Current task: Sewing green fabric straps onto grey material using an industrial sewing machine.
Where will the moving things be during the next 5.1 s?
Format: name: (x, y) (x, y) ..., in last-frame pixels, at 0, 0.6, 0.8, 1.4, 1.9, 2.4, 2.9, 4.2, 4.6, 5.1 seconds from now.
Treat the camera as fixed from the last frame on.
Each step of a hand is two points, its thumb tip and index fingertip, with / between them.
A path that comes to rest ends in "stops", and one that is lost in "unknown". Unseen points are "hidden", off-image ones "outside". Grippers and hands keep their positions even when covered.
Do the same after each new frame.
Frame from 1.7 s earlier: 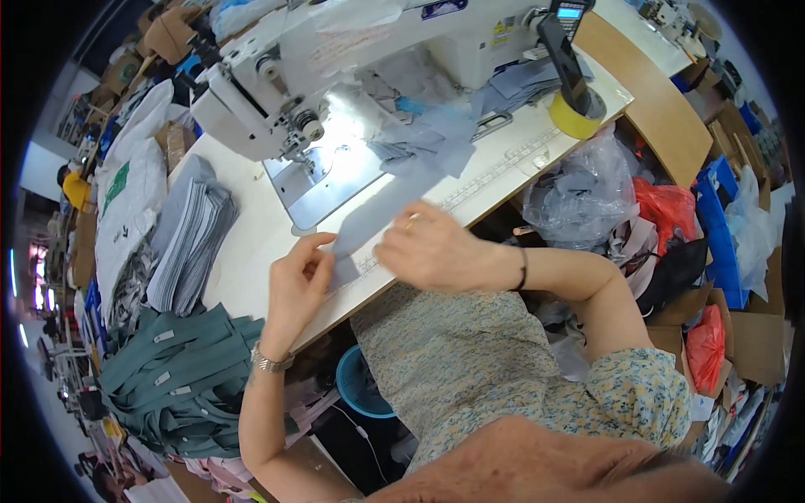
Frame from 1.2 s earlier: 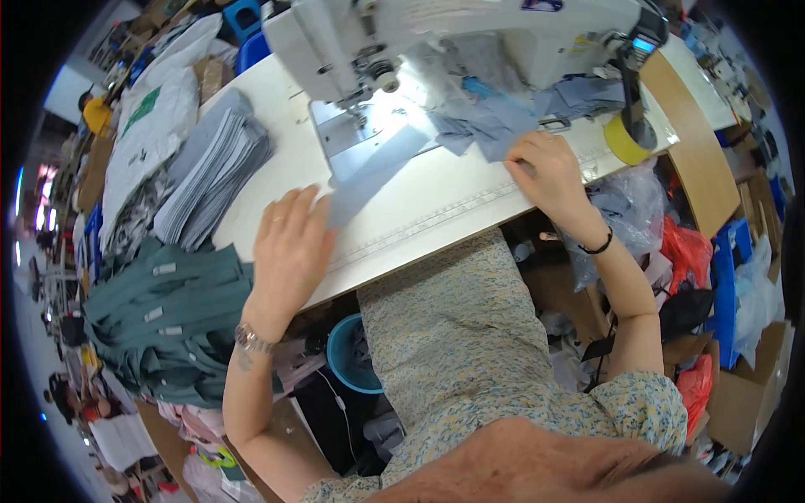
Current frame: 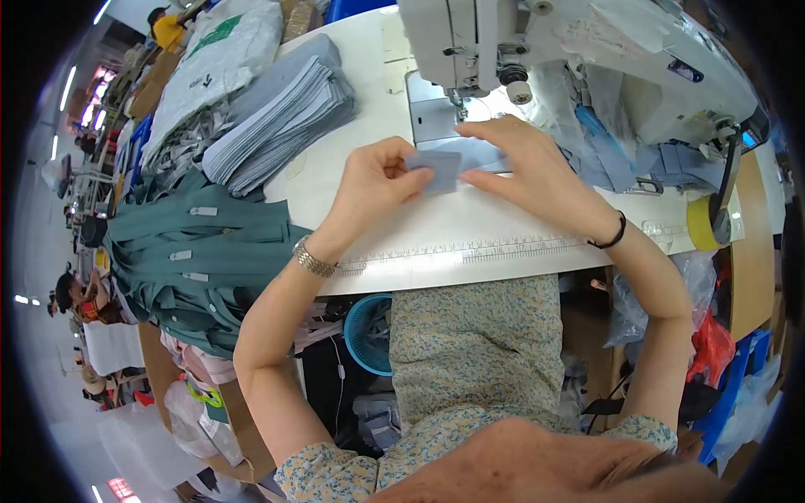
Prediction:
grey fabric strip: (438, 169) (422, 161) (423, 159) (391, 149) (397, 146) (390, 152) (382, 152) (354, 154) stops
long green strap: hidden hidden hidden hidden hidden hidden hidden (321, 202) (314, 220) (304, 198)
bunch of small grey fabric pieces: (591, 161) (559, 163) (594, 156) stops
left hand: (429, 172)/(421, 172) (435, 152)/(434, 151) (437, 151)/(437, 147) (433, 133)/(432, 134) (436, 132)/(436, 133) (448, 138)/(435, 139) (446, 134)/(433, 136) (461, 217)/(453, 215) (415, 192)/(429, 164) (422, 164)/(449, 144)
right hand: (474, 170)/(468, 133) (548, 152)/(541, 121) (496, 196)/(487, 163) (478, 190)/(471, 162) (481, 178)/(471, 156) (485, 179)/(476, 158) (482, 169)/(471, 149) (499, 153)/(482, 134) (483, 159)/(472, 142) (484, 175)/(477, 156)

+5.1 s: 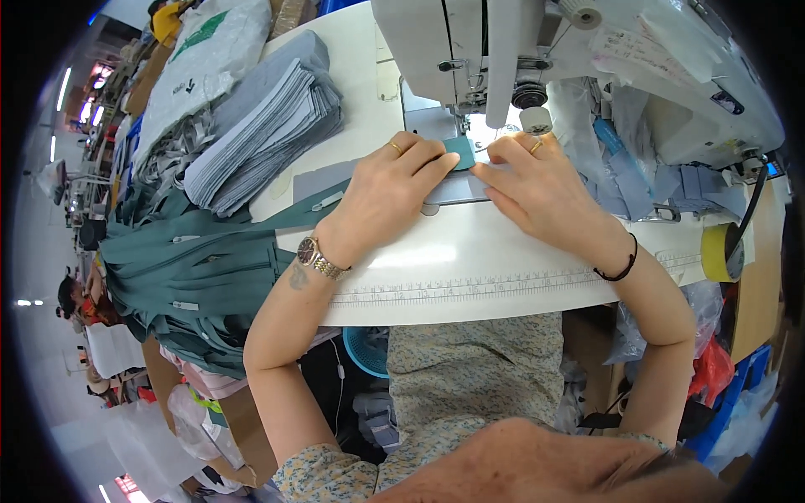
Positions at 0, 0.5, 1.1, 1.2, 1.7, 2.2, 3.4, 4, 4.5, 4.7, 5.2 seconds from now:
grey fabric strip with green back: hidden hidden hidden hidden hidden hidden (251, 120) (365, 166) (366, 176) stops
long green strap: (296, 214) (295, 210) (277, 218) stops
left hand: (422, 178)/(452, 157) (425, 175)/(458, 155) (424, 173)/(458, 154) (424, 171)/(460, 153) (423, 168)/(454, 152) (424, 171)/(453, 158) (277, 103)/(274, 113) (425, 176)/(436, 157) (435, 180)/(457, 151) (432, 178)/(457, 152) (435, 173)/(449, 148)

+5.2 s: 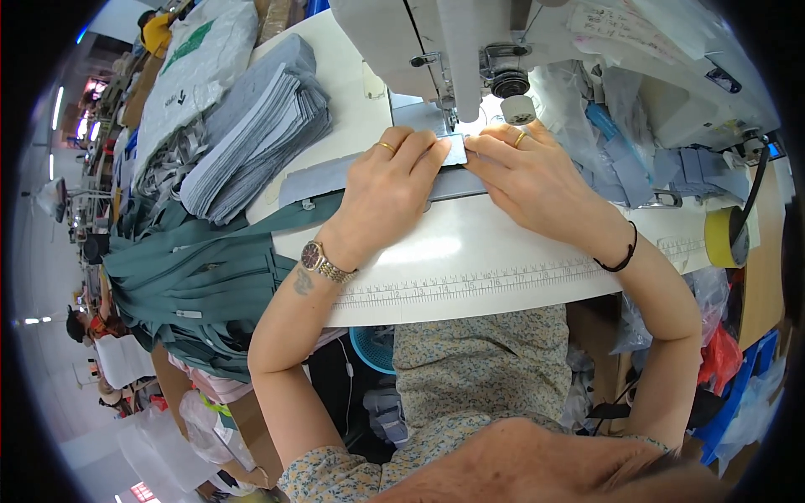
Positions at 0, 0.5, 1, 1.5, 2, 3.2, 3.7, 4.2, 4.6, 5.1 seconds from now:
grey fabric strip with green back: (352, 174) (318, 171) (266, 258) (238, 269) (296, 163) (356, 164) (355, 165) (355, 163) (361, 158) (358, 152)
long green strap: (277, 220) (277, 220) (277, 220) (282, 150) (249, 200) (249, 200) (249, 200) (249, 200) (245, 198) (250, 193)
left hand: (428, 168)/(441, 143) (386, 162)/(401, 138) (288, 247)/(292, 234) (285, 170)/(285, 157) (283, 189)/(291, 153) (432, 167)/(450, 144) (442, 170)/(455, 146) (436, 173)/(456, 147) (427, 173)/(439, 156) (429, 163)/(446, 145)
right hand: (491, 175)/(475, 158) (494, 173)/(473, 153) (488, 168)/(466, 148) (487, 170)/(465, 150) (489, 171)/(467, 149) (489, 177)/(474, 159) (493, 176)/(477, 159) (491, 176)/(474, 158) (487, 183)/(472, 154) (484, 184)/(469, 143)

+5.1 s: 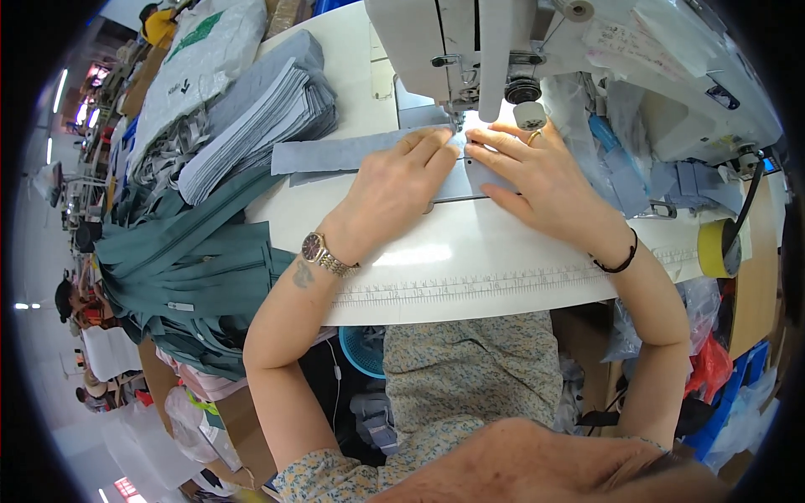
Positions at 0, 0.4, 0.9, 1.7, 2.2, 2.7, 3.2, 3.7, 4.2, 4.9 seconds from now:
grey fabric strip: (330, 176) (337, 163) (305, 177) (305, 177) (305, 177) (305, 177) (427, 181) (440, 171) (422, 169) (427, 197)
grey fabric strip with green back: (361, 151) (363, 137) (367, 126) (367, 126) (367, 126) (498, 138) (380, 126) stops
long green strap: (249, 186) (250, 184) (221, 194) (271, 288) (197, 120) (269, 173) (257, 219) (266, 222) (297, 191) (289, 175)
left hand: (432, 166)/(450, 149) (445, 153)/(453, 127) (438, 163)/(445, 145) (423, 251)/(435, 247) (148, 179)/(141, 172) (497, 201)/(512, 148) (378, 190)/(382, 173) (402, 192)/(403, 179) (288, 203)/(287, 178) (432, 151)/(417, 146)
right hand: (485, 189)/(472, 148) (486, 183)/(477, 136) (501, 182)/(489, 156) (350, 290)/(321, 247) (343, 236)/(324, 215) (385, 270)/(348, 231) (422, 285)/(381, 256) (437, 224)/(408, 194) (445, 221)/(422, 202) (473, 233)/(447, 186)

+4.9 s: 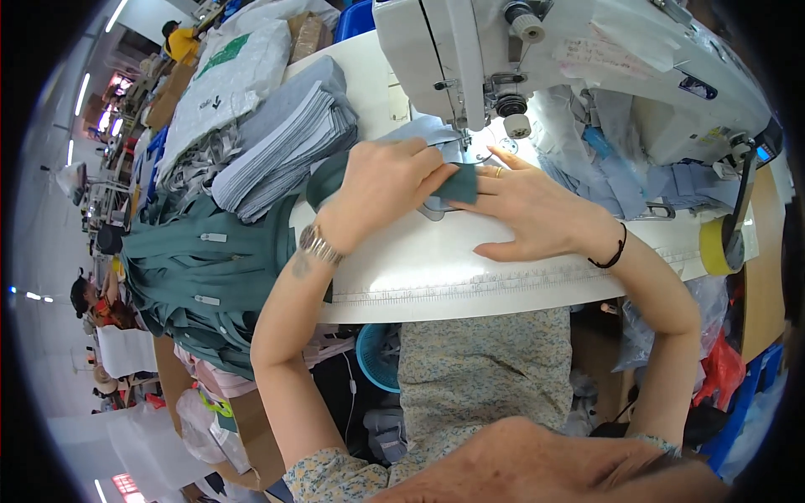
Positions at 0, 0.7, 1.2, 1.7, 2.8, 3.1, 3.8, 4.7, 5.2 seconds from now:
grey fabric strip: (434, 201) (449, 174) (460, 184) hidden hidden hidden hidden hidden hidden
narrow grey ribbon: hidden hidden hidden hidden hidden hidden (234, 137) (463, 181) (454, 195)
left hand: (442, 167)/(429, 163) (438, 184)/(442, 171) (441, 185)/(450, 171) (442, 185)/(459, 167) (450, 193)/(459, 173) (383, 144)/(383, 126) (230, 147)/(234, 145) (440, 217)/(440, 206) (430, 221)/(434, 218)
right hand: (481, 241)/(457, 199) (490, 202)/(472, 176) (494, 204)/(482, 178) (488, 211)/(478, 188) (503, 195)/(486, 175) (511, 192)/(492, 174) (504, 191)/(486, 174) (498, 193)/(486, 181) (494, 192)/(479, 179)

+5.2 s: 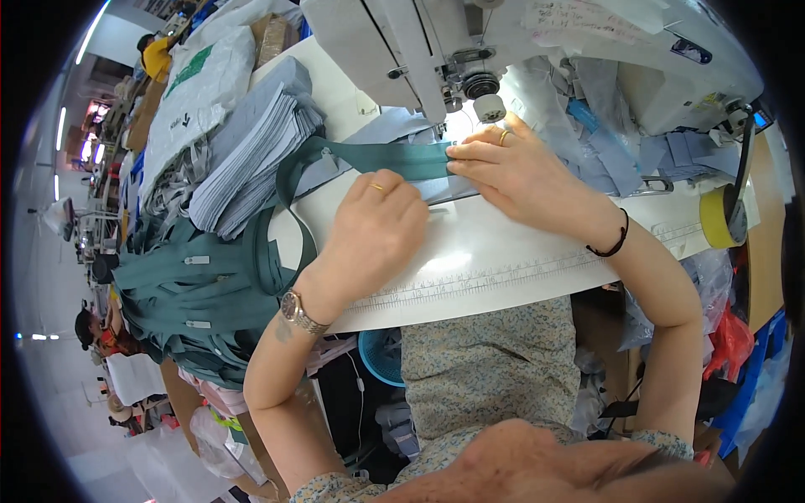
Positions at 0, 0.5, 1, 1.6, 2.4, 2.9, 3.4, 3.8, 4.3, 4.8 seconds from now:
grey fabric strip with green back: (367, 138) (367, 138) (367, 138) (367, 138) (367, 138) (367, 138) (367, 138) (345, 148) (381, 130) (396, 131)
long green strap: (286, 182) (286, 182) (286, 182) (286, 182) (286, 182) (286, 182) (315, 212) (305, 202) (257, 236) (257, 236)
narrow grey ribbon: (434, 187) (441, 169) (443, 181) (440, 171) (433, 163) (426, 160) (362, 171) (362, 171) hidden hidden
left hand: (411, 219)/(414, 216) (434, 192)/(432, 184) (433, 186)/(421, 187) (435, 185)/(434, 178) (413, 182)/(428, 161) (423, 159)/(415, 144) (312, 184)/(305, 165) (285, 175)/(286, 153) (421, 166)/(427, 153) (420, 186)/(430, 168)

